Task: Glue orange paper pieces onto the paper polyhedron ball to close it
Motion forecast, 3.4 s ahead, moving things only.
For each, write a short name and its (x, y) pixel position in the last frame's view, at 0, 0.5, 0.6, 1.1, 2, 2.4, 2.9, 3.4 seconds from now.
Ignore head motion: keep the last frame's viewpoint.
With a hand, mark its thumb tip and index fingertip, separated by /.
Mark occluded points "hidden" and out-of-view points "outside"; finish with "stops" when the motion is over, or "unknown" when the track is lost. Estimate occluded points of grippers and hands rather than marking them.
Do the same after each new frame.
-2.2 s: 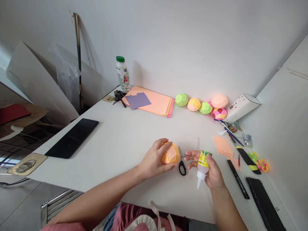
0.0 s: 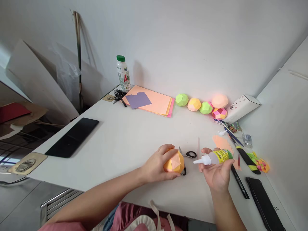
orange paper polyhedron ball: (174, 163) (176, 165) (176, 165) (173, 159) (176, 187) (175, 178) (175, 170) (175, 168)
glue bottle with yellow label: (216, 157) (214, 155) (215, 157) (212, 162) (205, 151) (229, 153) (202, 166) (198, 165)
left hand: (179, 177)/(178, 151) (180, 182)/(182, 153) (180, 181)/(182, 153) (178, 171)/(177, 146) (176, 206)/(188, 168) (178, 190)/(184, 160) (179, 185)/(181, 157) (180, 184)/(181, 156)
right hand: (233, 158)/(214, 151) (230, 154)/(213, 148) (232, 155)/(213, 150) (226, 151)/(208, 154) (219, 151)/(206, 146) (247, 157)/(228, 148) (215, 171)/(204, 158) (210, 170)/(200, 158)

